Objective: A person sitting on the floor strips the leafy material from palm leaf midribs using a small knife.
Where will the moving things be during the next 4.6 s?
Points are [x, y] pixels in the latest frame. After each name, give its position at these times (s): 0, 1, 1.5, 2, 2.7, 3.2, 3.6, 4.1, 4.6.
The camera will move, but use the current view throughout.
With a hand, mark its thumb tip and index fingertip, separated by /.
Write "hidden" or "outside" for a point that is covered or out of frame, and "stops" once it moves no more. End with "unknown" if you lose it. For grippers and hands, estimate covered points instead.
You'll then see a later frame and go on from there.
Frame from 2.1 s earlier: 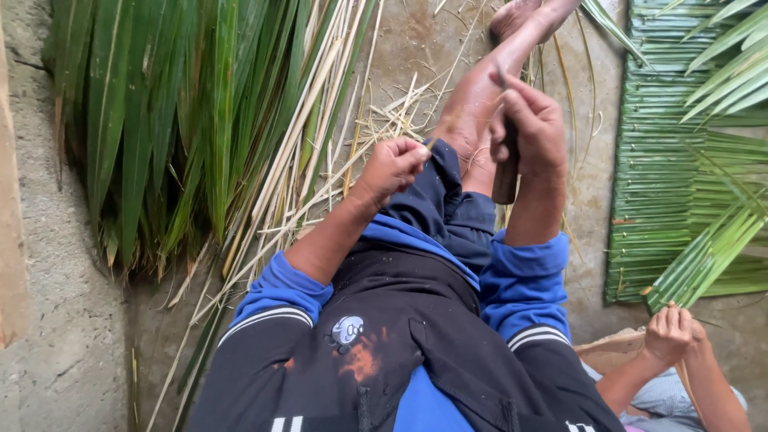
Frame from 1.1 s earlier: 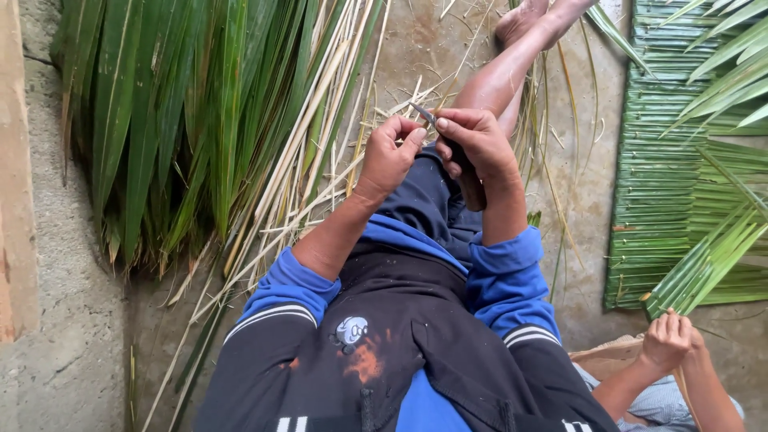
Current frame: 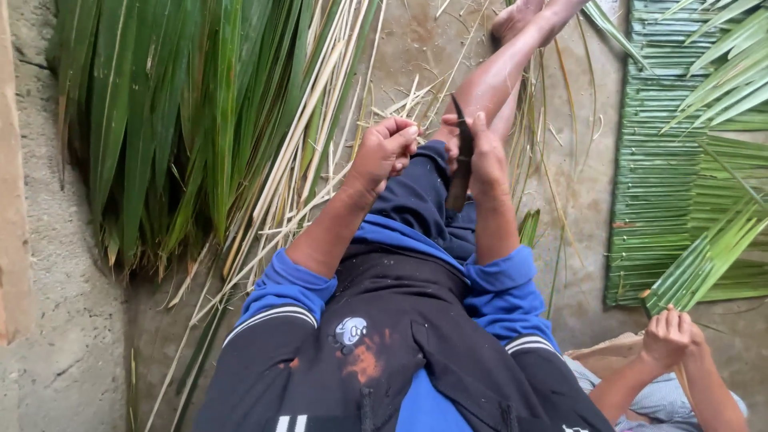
small knife with wooden handle: [463, 154] [477, 132] [468, 130] [464, 141] [434, 162] [461, 161] [458, 160] [480, 158] [460, 168]
thin palm midrib strip: [422, 130] [432, 134] [436, 133] [432, 132] [417, 139] [416, 102] [436, 120] [436, 126] [441, 121]
left hand: [413, 126]/[415, 127] [424, 133]/[426, 130] [428, 137]/[430, 135] [421, 132]/[424, 130] [409, 125]/[413, 124] [410, 106]/[415, 102] [431, 119]/[433, 118] [434, 130]/[434, 131] [434, 124]/[443, 113]
right hand: [483, 115]/[449, 118] [466, 113]/[464, 107] [459, 109]/[459, 110] [457, 119]/[458, 122] [414, 154]/[417, 153] [464, 139]/[453, 144] [448, 125]/[435, 100] [464, 106]/[461, 94] [459, 140]/[454, 133]

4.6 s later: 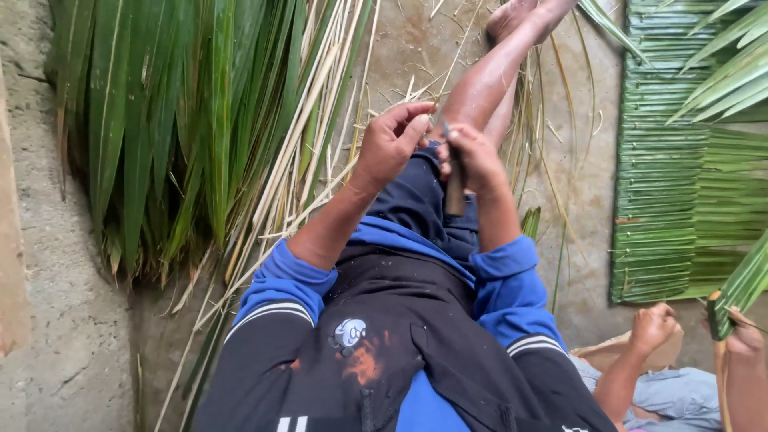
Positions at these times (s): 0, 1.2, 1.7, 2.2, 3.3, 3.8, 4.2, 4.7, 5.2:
small knife with wooden handle: [455, 163] [468, 174] [468, 175] [523, 142] [464, 178] [468, 182] [505, 155] [470, 183] [466, 178]
thin palm midrib strip: [432, 116] [455, 124] [456, 126] [469, 189] [448, 133] [449, 139] [463, 160] [453, 132] [451, 131]
left hand: [425, 119]/[434, 108] [457, 124]/[455, 118] [455, 126]/[454, 122] [461, 195]/[462, 193] [441, 129]/[445, 140] [446, 133]/[447, 146] [457, 151]/[458, 161] [450, 135]/[452, 137] [450, 136]/[452, 131]
right hand: [453, 135]/[448, 128] [470, 139]/[468, 107] [471, 140]/[468, 112] [570, 74]/[563, 57] [458, 147]/[455, 121] [464, 152]/[457, 129] [521, 109]/[512, 94] [465, 151]/[461, 123] [464, 142]/[460, 122]

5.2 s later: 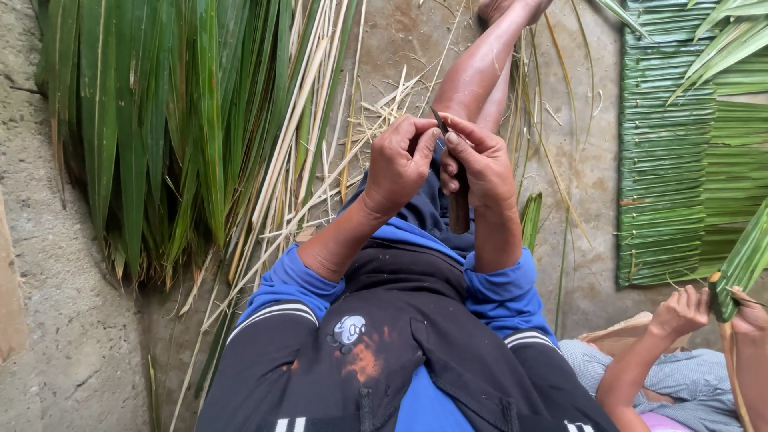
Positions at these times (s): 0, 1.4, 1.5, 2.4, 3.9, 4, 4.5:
small knife with wooden handle: [457, 173] [452, 174] [457, 177] [448, 178] [459, 188] stops
thin palm midrib strip: [437, 126] [423, 127] [425, 126] [416, 127] [425, 144] stops
left hand: [437, 131]/[438, 127] [425, 134]/[420, 122] [422, 152]/[414, 140] [406, 144]/[411, 140] [417, 154]/[418, 156] [417, 157]/[419, 161] [421, 160]/[421, 158]
right hand: [452, 136]/[448, 116] [447, 139]/[436, 117] [449, 130]/[441, 106] [430, 144]/[419, 124] [439, 155]/[432, 141] stops

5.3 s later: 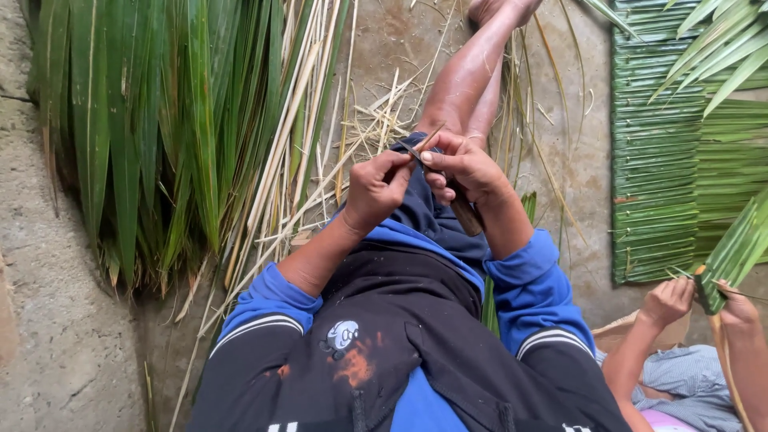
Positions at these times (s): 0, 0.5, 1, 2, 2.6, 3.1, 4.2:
small knife with wooden handle: [451, 190] [440, 188] [428, 212] [428, 212] [424, 207] [472, 159] [459, 152]
thin palm midrib strip: [416, 151] [390, 114] [389, 150] [412, 155] [415, 127] [394, 102] [428, 134]
left hand: [412, 162]/[411, 162] [389, 122]/[388, 113] [413, 104]/[424, 85] [429, 126]/[445, 102] [418, 112]/[426, 104] [403, 109]/[402, 100] [428, 138]/[433, 137]
right hand: [427, 155]/[424, 149] [421, 185]/[418, 169] [435, 172]/[430, 161] [468, 95]/[471, 82] [413, 214]/[422, 202] [467, 163]/[471, 153] [454, 152]/[463, 158]

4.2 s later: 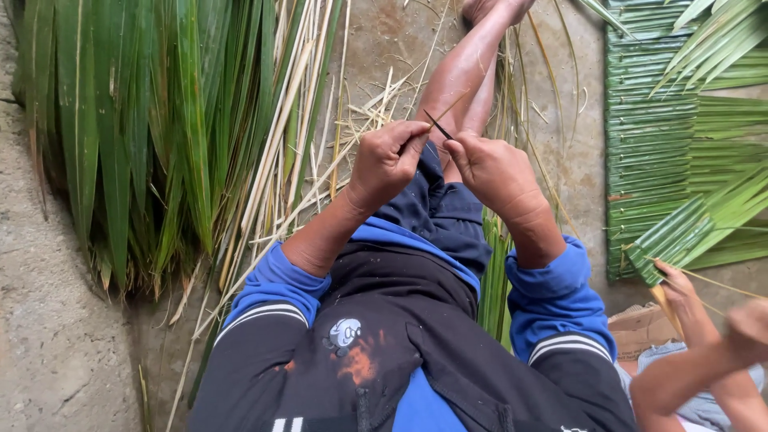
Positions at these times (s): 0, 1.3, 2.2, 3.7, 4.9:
small knife with wooden handle: [458, 146] [464, 167] [468, 174] [429, 211] [429, 211]
thin palm midrib strip: [427, 128] [435, 154] [434, 153] [415, 161] [419, 161]
left hand: [428, 133]/[433, 132] [438, 154]/[447, 154] [435, 154]/[441, 153] [454, 101]/[474, 74] [445, 114]/[463, 98]
right hand: [453, 146]/[462, 153] [456, 173]/[461, 166] [460, 178]/[468, 176] [491, 118]/[486, 95] [498, 91]/[495, 81]

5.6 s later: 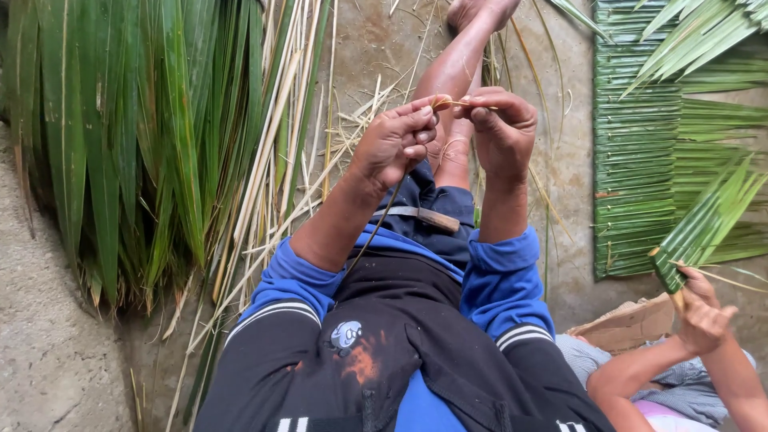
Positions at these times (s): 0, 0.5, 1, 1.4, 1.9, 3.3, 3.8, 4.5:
thin palm midrib strip: [410, 162] [411, 151] [406, 152] [405, 146] [406, 153] [392, 146] [414, 143] [408, 135]
left hand: [428, 109]/[443, 99] [431, 103]/[444, 105] [423, 67]/[416, 112] [401, 64]/[403, 106] [403, 66]/[405, 105] [366, 43]/[378, 81] [443, 72]/[446, 90] [416, 44]/[413, 72]
right hand: [477, 111]/[475, 104] [475, 129]/[475, 118] [463, 128]/[467, 119] [465, 121]/[466, 113] [475, 121]/[476, 113] [399, 172]/[398, 164] [443, 119]/[449, 113] [417, 136]/[423, 123]

